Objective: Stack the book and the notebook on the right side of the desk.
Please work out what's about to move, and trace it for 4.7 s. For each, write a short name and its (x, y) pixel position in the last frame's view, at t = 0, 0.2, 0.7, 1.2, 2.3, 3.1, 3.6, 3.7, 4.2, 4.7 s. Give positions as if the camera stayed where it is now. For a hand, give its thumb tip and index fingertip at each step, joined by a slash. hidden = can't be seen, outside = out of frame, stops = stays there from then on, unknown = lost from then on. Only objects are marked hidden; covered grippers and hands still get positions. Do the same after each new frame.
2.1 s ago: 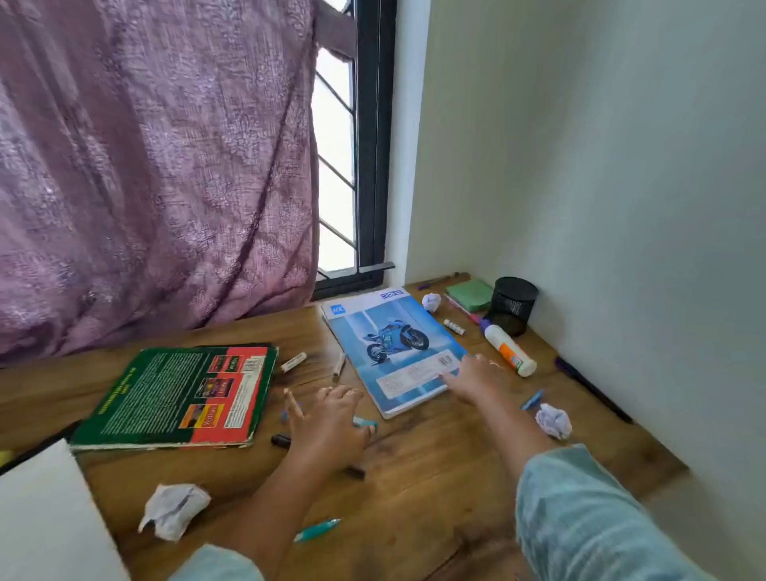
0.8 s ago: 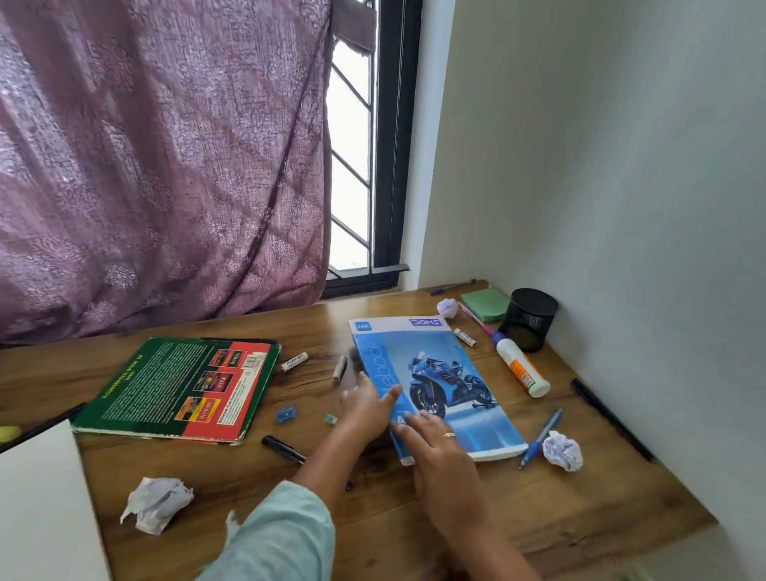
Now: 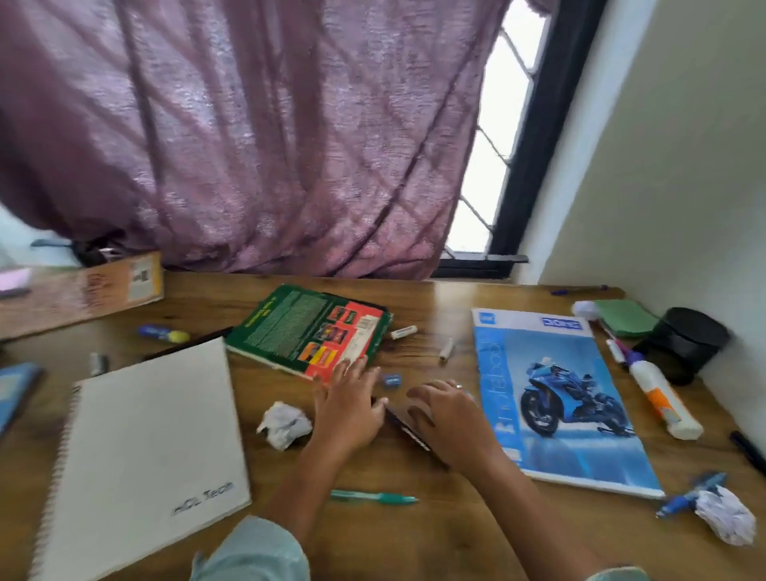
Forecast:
white spiral notebook: (150, 449) (150, 449) (157, 444) (158, 427) (550, 395) (547, 391) (543, 363) stops
blue and white Alpine notebook: (14, 389) (14, 389) (14, 389) (14, 389) (14, 389) (14, 389) (14, 389) (14, 389) (14, 389) outside
left hand: (389, 392)/(379, 356) (282, 392)/(271, 362) (150, 437)/(90, 423) (82, 385)/(67, 371) (496, 411)/(509, 384) (506, 411)/(501, 375) (311, 360)/(286, 343) (294, 360)/(266, 347) (205, 357)/(182, 345) outside
right hand: (411, 407)/(406, 395) (305, 414)/(298, 411) (228, 427)/(229, 427) (223, 401)/(230, 399) (623, 418)/(622, 413) (576, 408)/(606, 372) (360, 346)/(372, 317) (348, 336)/(368, 309) (230, 334)/(249, 307) outside

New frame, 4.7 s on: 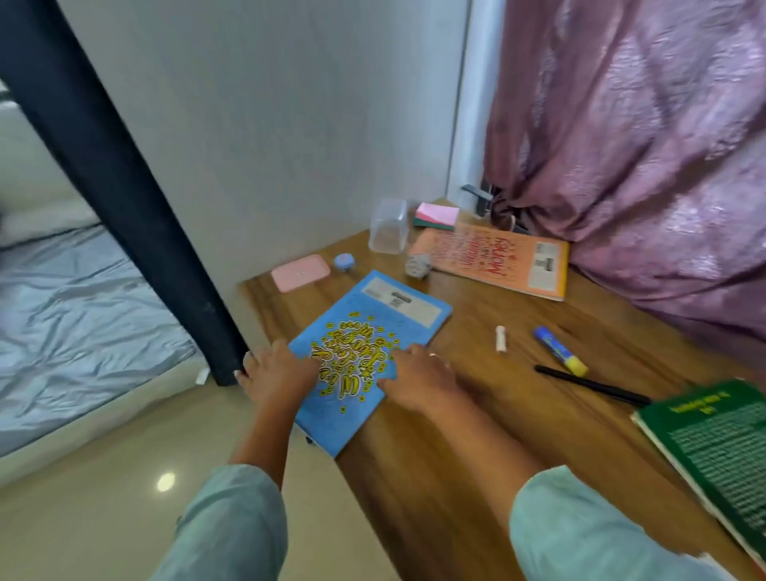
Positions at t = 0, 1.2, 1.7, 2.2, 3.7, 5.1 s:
blue and white Alpine notebook: (357, 353) hidden outside hidden hidden hidden

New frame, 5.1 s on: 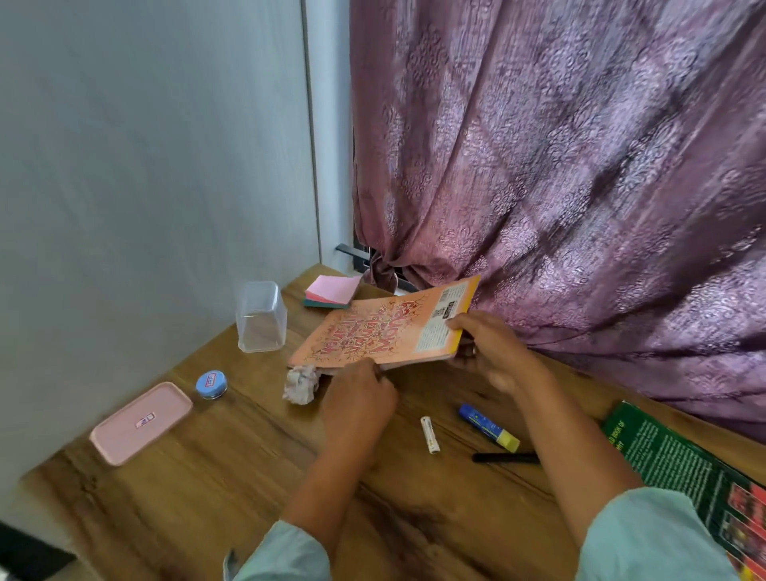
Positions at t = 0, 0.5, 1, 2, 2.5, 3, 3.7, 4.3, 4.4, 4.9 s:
orange notebook with car cover: (383, 329) (447, 325) (614, 408) outside outside outside outside stops
green and red WHY book: (694, 479) (694, 479) (694, 479) (694, 479) (694, 479) (694, 479) (694, 479) (701, 528) (693, 525) (689, 523)
left hand: (381, 369)/(379, 368) (388, 272)/(441, 303) (565, 403)/(586, 401) outside outside outside outside outside outside/(690, 574) (694, 574)/(668, 530)
right hand: (446, 323)/(440, 319) (470, 327)/(514, 327) (735, 509)/(733, 448) outside outside outside outside outside outside outside

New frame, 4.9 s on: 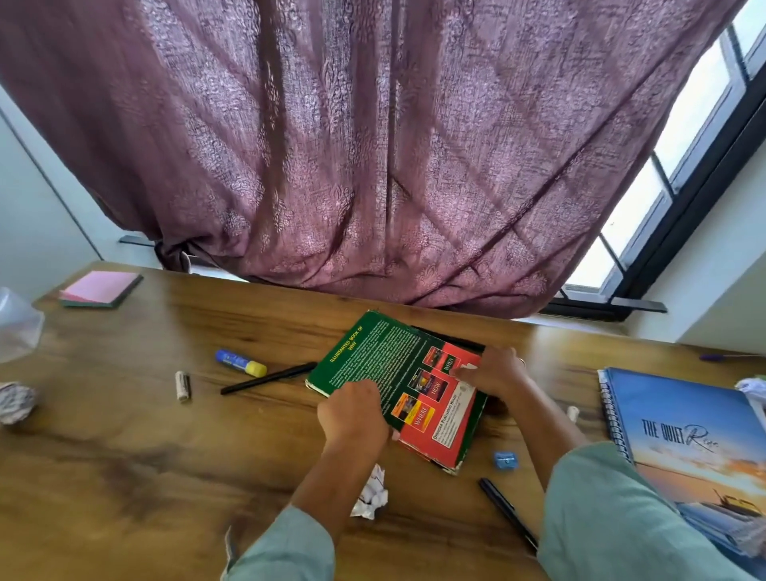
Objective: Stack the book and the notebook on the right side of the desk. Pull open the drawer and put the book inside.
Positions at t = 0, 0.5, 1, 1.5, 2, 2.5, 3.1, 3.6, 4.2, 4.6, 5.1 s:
green and red WHY book: (401, 386) (402, 369) (457, 368) (726, 464) (752, 536) (741, 532) (751, 538) stops
left hand: (379, 418)/(364, 394) (410, 395)/(375, 407) (469, 354)/(484, 373) (726, 464)/(695, 443) (724, 566)/(682, 495) outside/(717, 533) outside/(721, 543) outside outside outside outside
right hand: (450, 369)/(475, 374) (455, 351)/(464, 337) (515, 481)/(519, 406) outside outside outside outside outside outside outside outside

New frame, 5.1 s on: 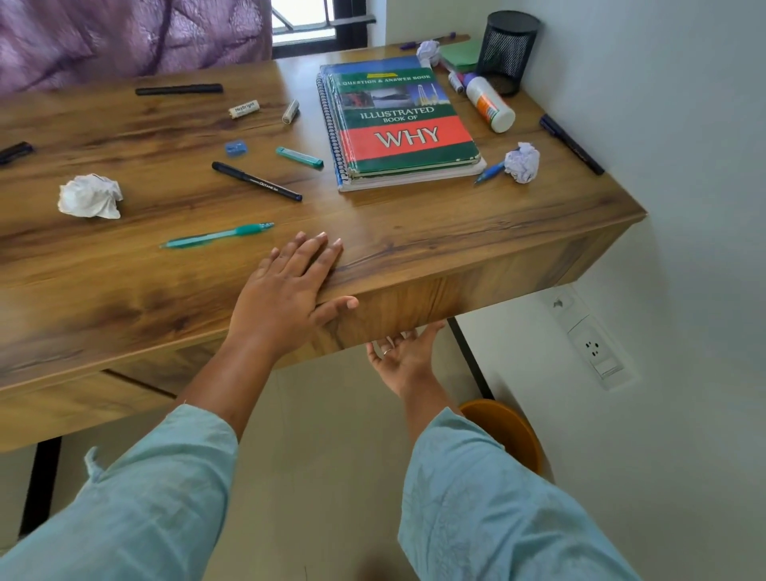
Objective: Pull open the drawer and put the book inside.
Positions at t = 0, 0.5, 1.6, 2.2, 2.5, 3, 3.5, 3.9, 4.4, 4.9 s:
orange notebook with car cover: (373, 66) (373, 66) (373, 66) (373, 66) (373, 66) (373, 66) (373, 66) (373, 66) (379, 72) outside
green and red WHY book: (400, 120) (400, 120) (400, 120) (400, 120) (400, 120) (400, 120) (400, 120) (397, 121) (397, 134) (421, 132)
wooden desk drawer: (389, 311) (398, 330) (383, 365) (389, 394) (385, 385) (417, 354) stops
left hand: (354, 293)/(335, 236) (353, 293)/(335, 235) (396, 426)/(383, 381) (427, 557)/(400, 510) (423, 567)/(386, 526) (407, 525)/(391, 478) (357, 191)/(349, 187) (380, 157)/(337, 149) (368, 152)/(332, 158) (403, 149)/(399, 163)
right hand: (440, 316)/(398, 317) (443, 343)/(403, 342) (491, 400)/(514, 421) (557, 532)/(579, 544) (566, 547)/(575, 545) (547, 509)/(557, 506) (472, 229)/(463, 223) (451, 143)/(463, 143) (429, 154)/(457, 156) (475, 133)/(491, 151)

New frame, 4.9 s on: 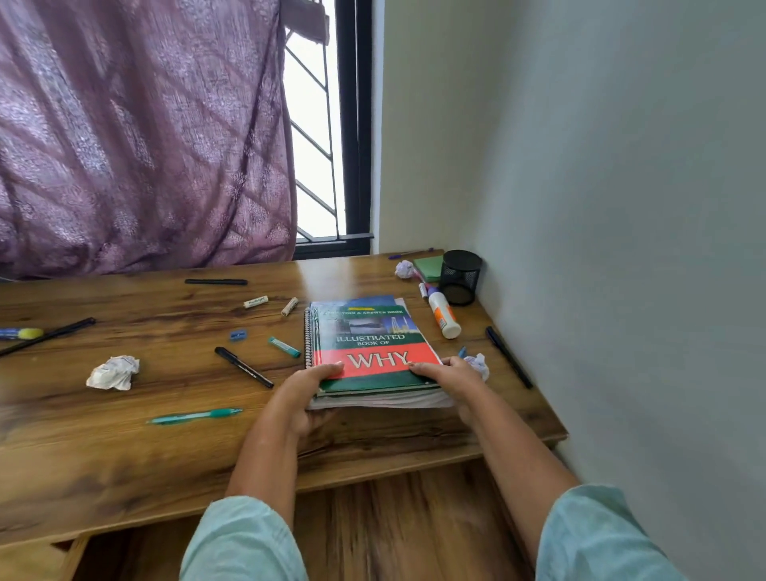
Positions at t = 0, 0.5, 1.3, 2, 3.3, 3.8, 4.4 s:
orange notebook with car cover: (372, 247) (392, 198) (440, 428) (428, 431) (382, 422) (406, 450) (428, 477)
green and red WHY book: (373, 345) (400, 336) (452, 528) (443, 529) (409, 557) outside outside
left hand: (346, 368)/(344, 377) (364, 422)/(341, 355) (415, 498)/(384, 459) (414, 554)/(373, 513) (333, 534)/(323, 562) outside outside
right hand: (402, 361)/(428, 365) (437, 369)/(449, 334) (488, 538)/(491, 475) (482, 541)/(493, 487) (461, 545)/(469, 548) outside outside/(515, 570)

